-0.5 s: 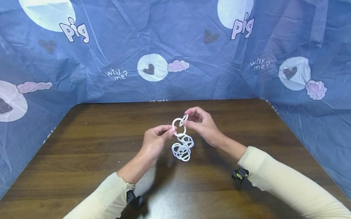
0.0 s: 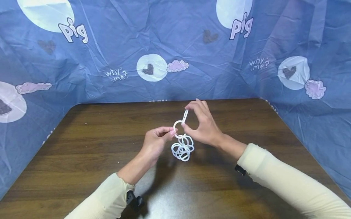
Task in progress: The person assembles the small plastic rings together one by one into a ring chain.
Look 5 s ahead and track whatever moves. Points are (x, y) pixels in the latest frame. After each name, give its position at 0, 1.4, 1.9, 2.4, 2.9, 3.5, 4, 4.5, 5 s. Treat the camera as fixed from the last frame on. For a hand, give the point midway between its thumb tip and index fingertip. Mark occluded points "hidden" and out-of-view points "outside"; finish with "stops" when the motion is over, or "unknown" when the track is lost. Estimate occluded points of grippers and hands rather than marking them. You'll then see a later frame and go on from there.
white plastic ring: (188, 141) (188, 141) (188, 141) (188, 141) (187, 141) (195, 136) (196, 124) (190, 122) (189, 123)
right hand: (182, 116) (180, 120) (186, 125) (187, 138) (183, 141) (191, 135) (193, 122) (188, 119) (187, 120)

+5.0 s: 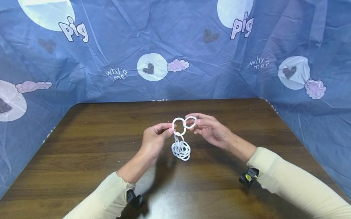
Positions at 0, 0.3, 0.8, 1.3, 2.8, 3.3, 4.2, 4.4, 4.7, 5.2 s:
left hand: (173, 127) (172, 126) (172, 125) (173, 126) (174, 126) (176, 127) (179, 131) (178, 132) (179, 128) unknown
right hand: (188, 119) (186, 120) (188, 116) (188, 117) (192, 121) (186, 127) (185, 127) (184, 125) (182, 125) unknown

